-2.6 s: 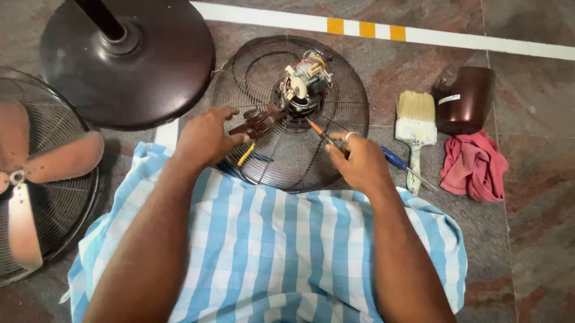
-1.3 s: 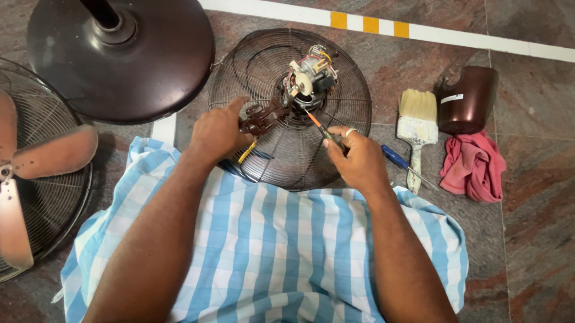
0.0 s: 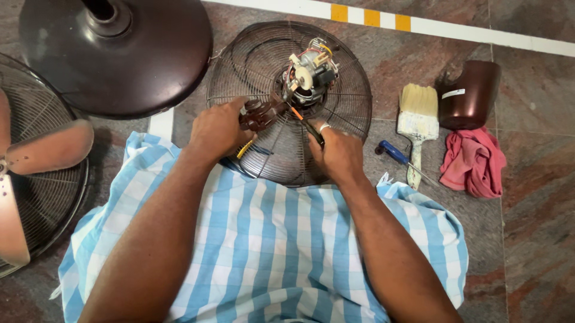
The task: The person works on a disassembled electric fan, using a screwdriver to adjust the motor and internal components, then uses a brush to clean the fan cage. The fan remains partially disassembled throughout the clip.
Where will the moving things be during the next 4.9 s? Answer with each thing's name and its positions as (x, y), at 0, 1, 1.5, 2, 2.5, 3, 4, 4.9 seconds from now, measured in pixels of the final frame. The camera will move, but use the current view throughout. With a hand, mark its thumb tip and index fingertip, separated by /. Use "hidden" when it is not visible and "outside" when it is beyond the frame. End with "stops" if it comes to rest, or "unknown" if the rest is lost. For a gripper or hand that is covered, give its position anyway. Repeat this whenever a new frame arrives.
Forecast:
orange and green tester screwdriver: (307, 126) (307, 131) (318, 128) (349, 118) (345, 121) (343, 121) (319, 134) (314, 135)
left hand: (252, 135)/(244, 101) (255, 138)/(240, 97) (256, 138)/(233, 105) (254, 140)/(234, 105) (229, 126)/(221, 127) (244, 141)/(239, 121) (246, 125)/(240, 115) (261, 128)/(254, 102)
right hand: (309, 136)/(313, 124) (309, 143)/(316, 132) (318, 135)/(322, 124) (349, 121)/(354, 114) (343, 124)/(347, 117) (340, 124)/(344, 117) (319, 139)/(321, 130) (314, 143)/(315, 130)

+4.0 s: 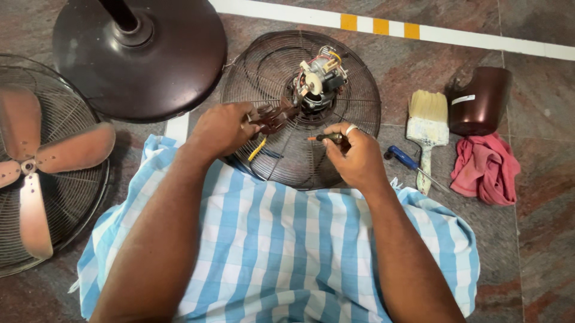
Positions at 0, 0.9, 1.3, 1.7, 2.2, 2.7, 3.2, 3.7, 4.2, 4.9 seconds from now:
orange and green tester screwdriver: (326, 137) (321, 138) (321, 139) (320, 139) (320, 139) (320, 139) (337, 124) (335, 128) stops
left hand: (255, 127)/(250, 118) (270, 131)/(264, 106) (270, 130)/(263, 103) (268, 129)/(262, 102) (271, 127)/(264, 99) (269, 127)/(263, 102) (271, 131)/(265, 100) stops
right hand: (325, 142)/(328, 133) (320, 145)/(322, 133) (320, 145)/(322, 134) (320, 146)/(322, 134) (320, 145)/(322, 133) (320, 145)/(321, 134) (335, 130)/(340, 120) (333, 133)/(336, 124) (331, 134)/(334, 125) (329, 135)/(332, 125)

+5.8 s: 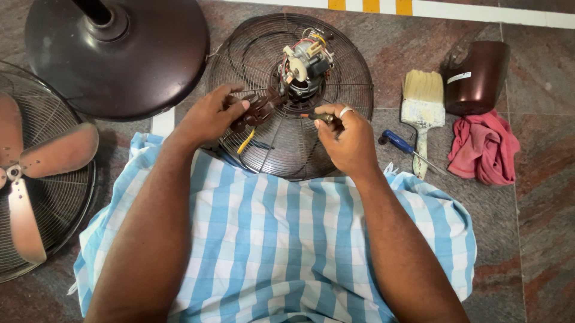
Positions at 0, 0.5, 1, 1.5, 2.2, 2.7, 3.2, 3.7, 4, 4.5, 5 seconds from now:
orange and green tester screwdriver: (319, 117) (298, 121) (288, 128) (289, 127) (290, 126) (291, 124) (298, 122) (309, 124) (311, 128) (313, 122) (322, 118)
wire fan cage with motor and bracket: (290, 95) (289, 95) (289, 95) (289, 95) (288, 94) (289, 94) (290, 95) (293, 103) (294, 107) (294, 105) (289, 105)
left hand: (245, 105)/(239, 86) (238, 113)/(237, 92) (238, 121)/(238, 88) (244, 115)/(242, 103) (242, 107)/(246, 102) (255, 122)/(246, 94) (257, 118)/(246, 104) (260, 123)/(247, 97) stops
right hand: (317, 123)/(318, 112) (309, 131)/(306, 116) (296, 139)/(295, 123) (297, 138)/(297, 121) (297, 136)/(297, 121) (298, 134)/(298, 119) (302, 132)/(303, 117) (314, 135)/(316, 120) (316, 139)/(317, 125) (320, 135)/(320, 121) (327, 125)/(329, 112)

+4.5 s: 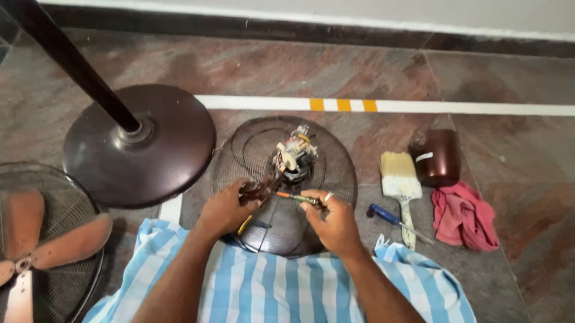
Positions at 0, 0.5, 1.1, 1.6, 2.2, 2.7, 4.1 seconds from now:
orange and green tester screwdriver: (298, 197) (305, 194) (365, 163) hidden hidden (316, 193) (309, 205)
left hand: (256, 204)/(245, 180) (256, 204)/(244, 179) (260, 207)/(248, 177) (249, 221)/(224, 177) (248, 226)/(229, 221) (249, 230)/(231, 224) (217, 202)/(204, 195)
right hand: (304, 208)/(304, 196) (310, 199)/(311, 188) (370, 174)/(376, 162) (365, 166)/(358, 168) (324, 195)/(320, 182) (316, 202)/(321, 188) (305, 219)/(306, 204)

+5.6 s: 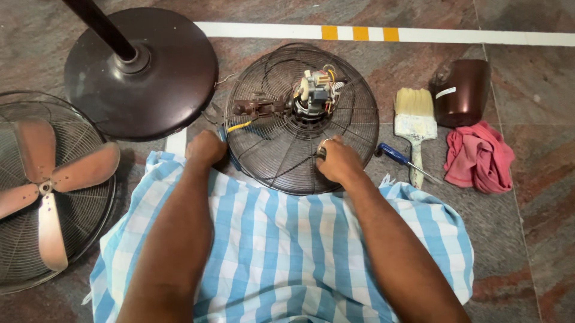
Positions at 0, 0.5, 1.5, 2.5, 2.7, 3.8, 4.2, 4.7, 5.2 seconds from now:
orange and green tester screwdriver: (322, 153) (315, 157) hidden hidden hidden (230, 176) (259, 169) (387, 108) (359, 121)
blue-handled pliers: (221, 133) (221, 133) (216, 132) (220, 137) (220, 136) (201, 119) (184, 129) (186, 142) (186, 142)
left hand: (223, 141)/(213, 141) (221, 141)/(207, 143) (219, 143)/(210, 141) (220, 148)/(210, 144) (220, 149)/(207, 141) (196, 127)/(186, 125) (168, 138)/(160, 132) (152, 146)/(149, 144) (159, 153)/(154, 149)
right hand: (318, 162)/(322, 153) (313, 164)/(314, 154) (273, 170)/(272, 159) (225, 200)/(223, 203) (228, 201)/(224, 203) (232, 182)/(233, 181) (267, 169)/(255, 167) (380, 114)/(386, 113) (346, 131)/(361, 114)

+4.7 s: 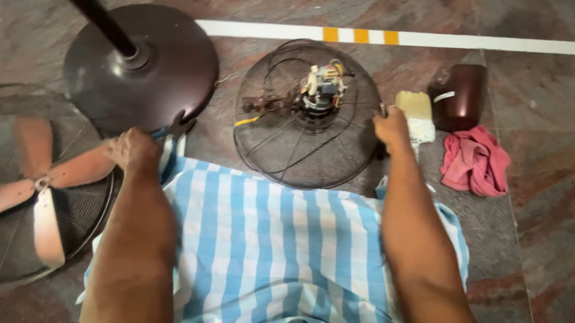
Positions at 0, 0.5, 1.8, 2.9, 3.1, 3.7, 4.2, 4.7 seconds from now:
orange and green tester screwdriver: (383, 111) (356, 123) (344, 128) (332, 142) (334, 138) (350, 132) (339, 128) (339, 129)
wire fan cage with motor and bracket: (309, 114) (306, 116) (298, 125) (301, 128) (296, 128) (286, 126) (289, 126) (291, 126)
left hand: (146, 141)/(144, 139) (153, 148)/(148, 144) (245, 127)/(215, 101) (270, 158)/(256, 134) (275, 162)/(262, 135) (283, 170)/(271, 142) stops
right hand: (376, 116)/(382, 116) (342, 133)/(357, 116) (330, 137)/(344, 121) (337, 144)/(337, 138) (329, 144)/(335, 136) (360, 112)/(356, 121) (352, 108)/(349, 118) (351, 108)/(348, 119)

